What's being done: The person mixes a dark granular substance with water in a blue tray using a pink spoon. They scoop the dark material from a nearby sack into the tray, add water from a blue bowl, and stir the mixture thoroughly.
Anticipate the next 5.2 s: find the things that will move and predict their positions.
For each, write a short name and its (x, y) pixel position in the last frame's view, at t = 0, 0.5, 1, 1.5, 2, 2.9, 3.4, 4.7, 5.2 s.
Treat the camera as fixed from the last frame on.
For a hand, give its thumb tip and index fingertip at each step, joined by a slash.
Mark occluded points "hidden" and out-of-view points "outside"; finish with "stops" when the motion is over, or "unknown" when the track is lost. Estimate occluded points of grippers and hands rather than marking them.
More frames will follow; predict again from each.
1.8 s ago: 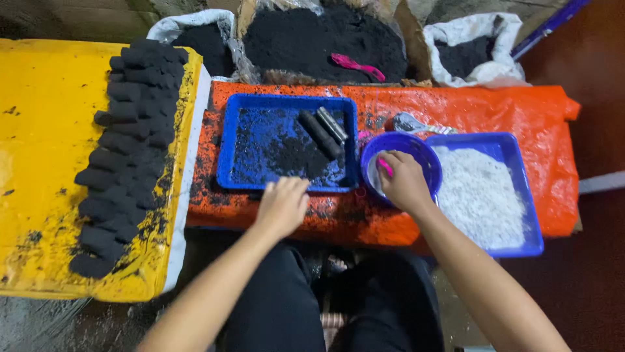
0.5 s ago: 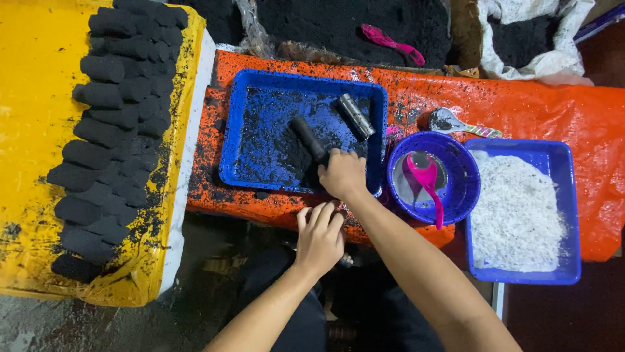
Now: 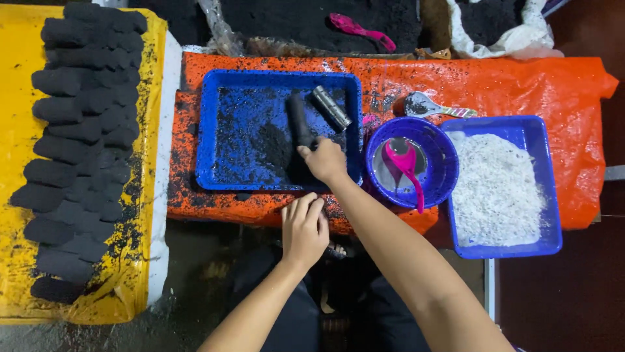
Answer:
round blue bowl: (412, 163) (412, 163) (412, 163) (412, 163) (412, 163) (412, 163) (414, 163) (419, 154) (361, 129)
pink mixing spoon: (408, 170) (408, 170) (408, 170) (408, 170) (408, 170) (408, 170) (408, 171) (445, 147) (399, 111)
black cylindrical rod: (300, 122) (314, 117) (243, 138) (221, 145) stops
shiny metal tube: (332, 108) (332, 108) (332, 108) (332, 108) (326, 104) (253, 93) stops
left hand: (319, 212)/(323, 202) (322, 214)/(327, 205) (331, 226)/(333, 217) (331, 220)/(331, 220) (336, 223)/(340, 209) (335, 218)/(340, 209) (387, 194)/(376, 192) (381, 178)/(366, 159) (320, 161)/(302, 130)
right hand: (301, 149)/(313, 146) (319, 143)/(324, 140) (241, 160)/(255, 160) (225, 170)/(232, 155) (339, 122)/(339, 109) (309, 100)/(310, 100) (407, 185)/(420, 188) (468, 161)/(467, 159) (414, 130)/(421, 124)

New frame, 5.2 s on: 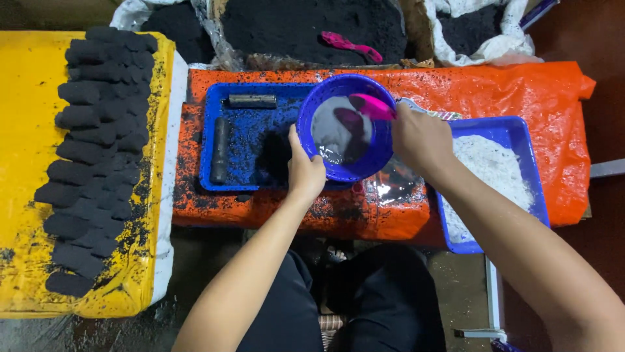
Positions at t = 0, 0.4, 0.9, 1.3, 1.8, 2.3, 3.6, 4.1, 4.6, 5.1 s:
round blue bowl: (348, 127) (331, 116) (327, 113) (330, 123) (326, 117) (329, 115) (316, 109) (305, 108) (306, 111) (301, 113)
pink mixing spoon: (382, 110) (341, 97) (316, 113) (318, 127) (355, 84) (321, 91) (312, 138) (345, 87) (334, 99) (320, 122)
left hand: (310, 156)/(294, 129) (294, 153)/(275, 122) (296, 154)/(275, 124) (300, 163)/(278, 136) (285, 156)/(266, 119) (282, 151)/(267, 99) (275, 153)/(252, 117) (262, 150)/(239, 112) (264, 152)/(242, 117) (262, 153)/(240, 120)
right hand: (394, 124)/(401, 120) (360, 124)/(355, 94) (334, 142)/(326, 114) (338, 154)/(328, 127) (381, 104)/(373, 80) (350, 95)/(335, 80) (333, 150)/(323, 136) (367, 98)/(362, 81) (346, 117)/(350, 100) (333, 138)/(334, 121)

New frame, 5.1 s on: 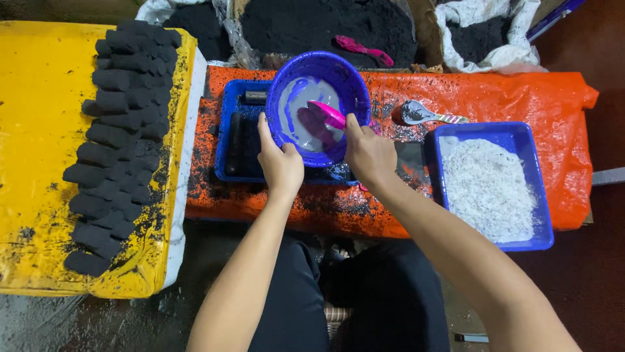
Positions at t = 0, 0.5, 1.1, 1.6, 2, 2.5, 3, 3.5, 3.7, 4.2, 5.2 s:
pink mixing spoon: (335, 118) (331, 130) (332, 142) (362, 80) (333, 111) (327, 145) (338, 93) (308, 118) (315, 143) (311, 106) (342, 125)
left hand: (280, 145)/(261, 113) (279, 146)/(260, 114) (277, 145)/(258, 108) (279, 140)/(261, 97) (280, 144)/(262, 105) (282, 151)/(267, 115) (276, 140)/(264, 103) (280, 140)/(266, 104) (272, 140)/(257, 104) (284, 144)/(270, 108) (273, 140)/(256, 111)
right hand: (347, 133)/(349, 117) (345, 146)/(341, 127) (362, 140)/(354, 139) (385, 94)/(379, 74) (354, 124)/(347, 104) (358, 151)/(340, 138) (362, 103)/(357, 87) (334, 134)/(318, 114) (339, 147)/(328, 137) (335, 102)/(334, 99) (362, 150)/(358, 127)

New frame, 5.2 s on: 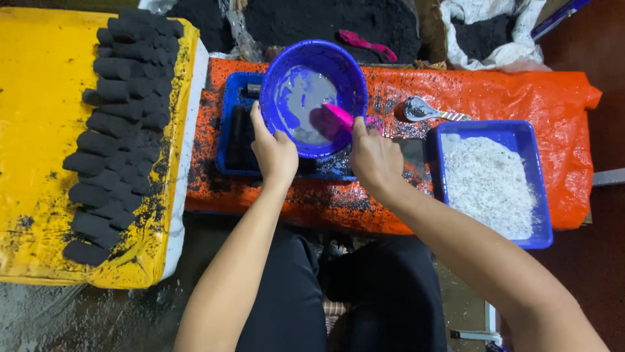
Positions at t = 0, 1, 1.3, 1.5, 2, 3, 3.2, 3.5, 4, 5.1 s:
round blue bowl: (313, 99) (324, 104) (325, 106) (329, 102) (328, 108) (337, 102) (329, 96) (332, 102) (319, 100) (320, 87)
pink mixing spoon: (344, 118) (322, 129) (334, 97) (335, 82) (326, 118) (332, 90) (354, 81) (365, 101) (360, 96) (336, 96)
left hand: (274, 132)/(257, 102) (281, 138)/(262, 103) (279, 136)/(264, 102) (281, 134)/(265, 94) (284, 136)/(269, 98) (287, 133)/(272, 92) (283, 130)/(267, 91) (288, 135)/(272, 99) (275, 133)/(256, 97) (275, 126)/(256, 89)
right hand: (364, 144)/(360, 121) (350, 141)/(335, 127) (359, 106)/(346, 92) (346, 93)/(350, 77) (348, 112)/(340, 108) (352, 93)/(339, 80) (376, 96)/(367, 69) (382, 135)/(382, 101) (379, 121)/(380, 91) (360, 118)/(353, 92)

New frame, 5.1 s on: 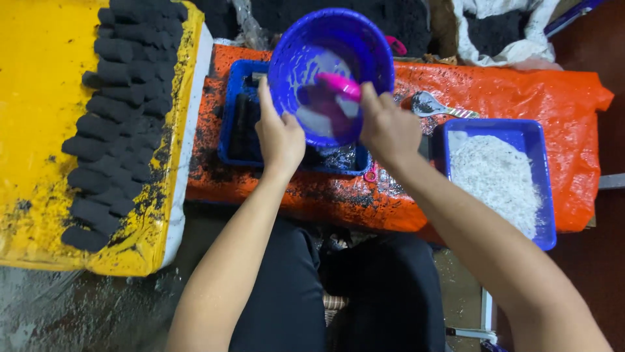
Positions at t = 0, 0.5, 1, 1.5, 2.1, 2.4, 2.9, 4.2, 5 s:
round blue bowl: (331, 76) (324, 78) (330, 95) (332, 90) (325, 87) (334, 96) (337, 103) (332, 90) (338, 89)
pink mixing spoon: (347, 87) (362, 85) (342, 127) (338, 97) (366, 94) (356, 119) (340, 128) (350, 122) (343, 121)
left hand: (283, 116)/(264, 77) (273, 114)/(252, 75) (287, 126)/(272, 90) (286, 123)/(268, 88) (278, 121)/(259, 82) (289, 126)/(277, 88) (293, 130)/(279, 95) (282, 121)/(265, 84) (282, 117)/(269, 78)
right hand: (370, 111)/(365, 83) (386, 113)/(379, 81) (349, 140)/(348, 142) (345, 119)/(339, 115) (398, 99)/(386, 85) (378, 136)/(378, 127) (346, 139)/(345, 138) (372, 121)/(354, 115) (364, 126)/(347, 116)

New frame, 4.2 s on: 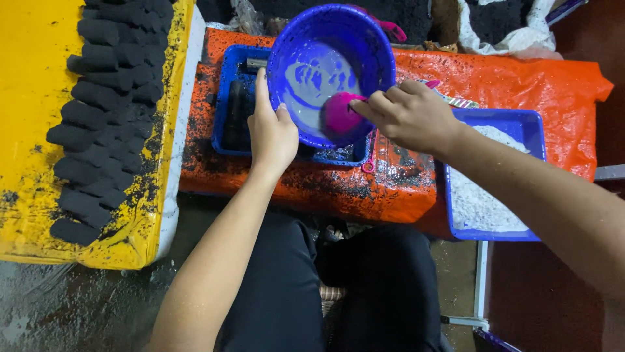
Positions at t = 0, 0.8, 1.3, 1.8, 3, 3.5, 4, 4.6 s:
round blue bowl: (331, 75) (338, 74) (339, 78) (337, 75) (344, 70) (340, 74) (343, 80) (346, 79)
pink mixing spoon: (350, 110) (343, 108) (369, 54) (345, 113) (331, 80) (349, 63) (337, 60) (328, 81)
left hand: (279, 108)/(261, 68) (279, 103)/(266, 61) (284, 104)/(271, 62) (289, 106)/(272, 69) (286, 105)/(270, 61) (284, 108)/(269, 65) stops
right hand: (373, 108)/(354, 102) (364, 113)/(347, 103) (396, 61)/(383, 38) (361, 132)/(359, 119) (361, 84)/(349, 69) (375, 70)/(365, 49) (363, 68)/(351, 56) (356, 85)/(343, 78)

